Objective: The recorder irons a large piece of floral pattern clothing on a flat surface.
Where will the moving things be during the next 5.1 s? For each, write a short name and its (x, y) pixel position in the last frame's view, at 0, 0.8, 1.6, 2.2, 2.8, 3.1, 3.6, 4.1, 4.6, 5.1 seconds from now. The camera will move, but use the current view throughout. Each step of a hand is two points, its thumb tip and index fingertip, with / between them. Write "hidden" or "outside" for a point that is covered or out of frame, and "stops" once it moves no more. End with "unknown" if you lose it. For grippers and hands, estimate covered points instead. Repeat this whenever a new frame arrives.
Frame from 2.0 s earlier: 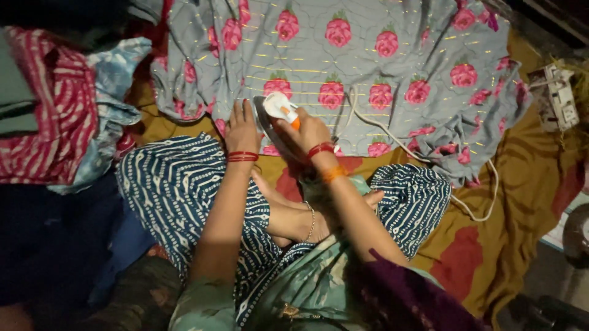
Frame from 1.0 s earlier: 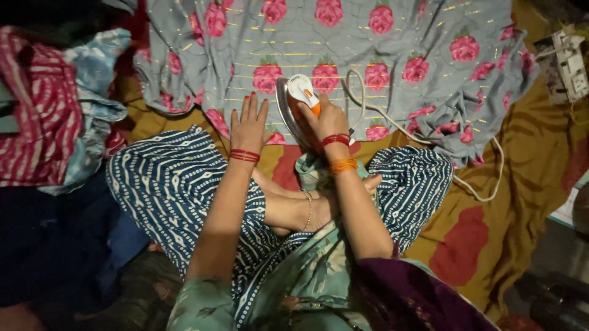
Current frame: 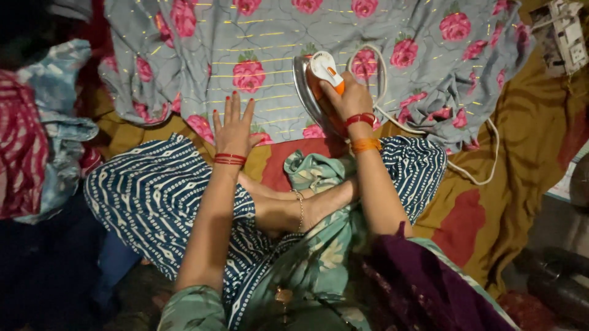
white and orange clothes iron: (322, 88) (334, 97) (327, 71) (294, 54) (286, 76) (285, 44) (284, 98) (278, 51) (278, 94) (273, 56)
left hand: (264, 140)/(251, 99) (264, 139)/(251, 98) (263, 117)/(253, 86) (276, 103)/(264, 76) (262, 97)/(248, 68) (260, 102)/(244, 75) (253, 107)/(239, 82) stops
right hand: (322, 83)/(340, 84) (335, 91)/(353, 86) (325, 65)/(343, 61) (292, 50)/(313, 42) (284, 72)/(303, 60) (280, 37)/(302, 26) (283, 98)/(300, 85) (274, 42)/(294, 31) (277, 94)/(295, 82) (270, 51)/(291, 42)

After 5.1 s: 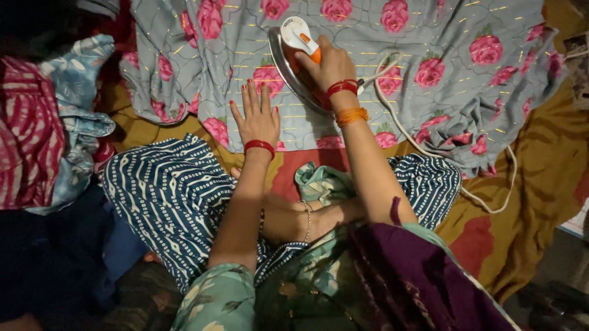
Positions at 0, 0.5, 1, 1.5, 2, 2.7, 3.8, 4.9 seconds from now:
white and orange clothes iron: (300, 61) (333, 95) (359, 59) (365, 69) (379, 63) (395, 56) (347, 59) (335, 87)
left hand: (275, 111)/(262, 84) (275, 112)/(263, 85) (277, 113)/(265, 86) (279, 112)/(270, 83) (281, 113)/(272, 85) (282, 112)/(273, 82) (290, 110)/(279, 74) (272, 88)/(262, 57)
right hand: (298, 55)/(319, 49) (334, 88)/(355, 87) (359, 49)/(377, 51) (366, 61)/(386, 62) (380, 53)/(397, 57) (399, 44)/(417, 45) (346, 52)/(365, 39) (329, 90)/(349, 76)

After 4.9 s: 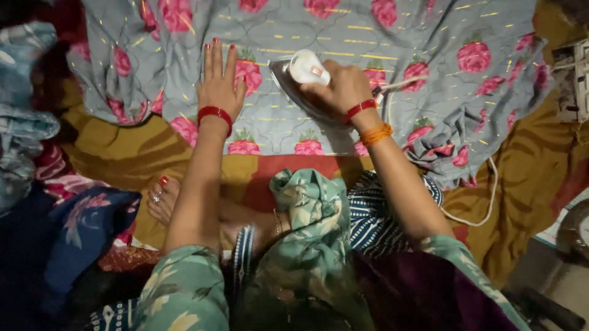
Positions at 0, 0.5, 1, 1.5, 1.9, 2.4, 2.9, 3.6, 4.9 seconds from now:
white and orange clothes iron: (309, 83) (303, 73) (280, 68) (271, 78) (281, 88) (293, 105) (279, 103) (259, 94) (229, 80)
left hand: (242, 80)/(232, 44) (233, 80)/(228, 46) (233, 79)/(228, 47) (246, 112)/(226, 71) (188, 120)/(203, 80) (249, 111)/(243, 73) (240, 136)/(233, 83) (201, 64)/(203, 37) (154, 52)/(162, 12)
right hand: (302, 86)/(325, 72) (298, 80)/(318, 58) (274, 77)/(299, 54) (263, 81)/(285, 56) (269, 90)/(292, 69) (283, 102)/(306, 91) (270, 98)/(291, 86) (248, 95)/(271, 80) (218, 84)/(241, 58)

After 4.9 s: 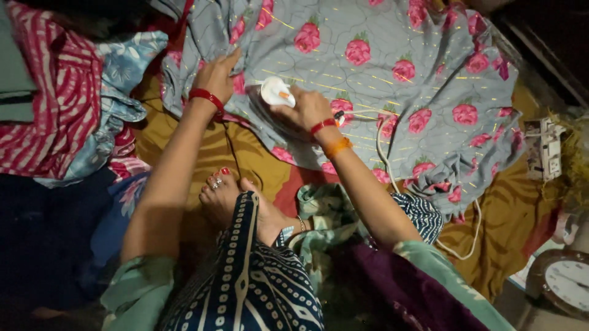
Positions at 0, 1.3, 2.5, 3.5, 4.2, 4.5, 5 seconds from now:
white and orange clothes iron: (281, 106) (281, 91) (290, 86) (297, 104) (292, 81) (305, 130) (336, 154)
left hand: (225, 75)/(240, 47) (217, 78)/(231, 51) (213, 83)/(224, 54) (212, 89)/(227, 59) (236, 104)/(225, 111) (252, 120)/(245, 127) (216, 106)/(212, 98)
right hand: (273, 107)/(293, 90) (271, 87)/(295, 81) (280, 80)/(303, 77) (290, 100)/(310, 94) (284, 78)/(308, 75) (300, 133)/(315, 119) (340, 168)/(349, 150)

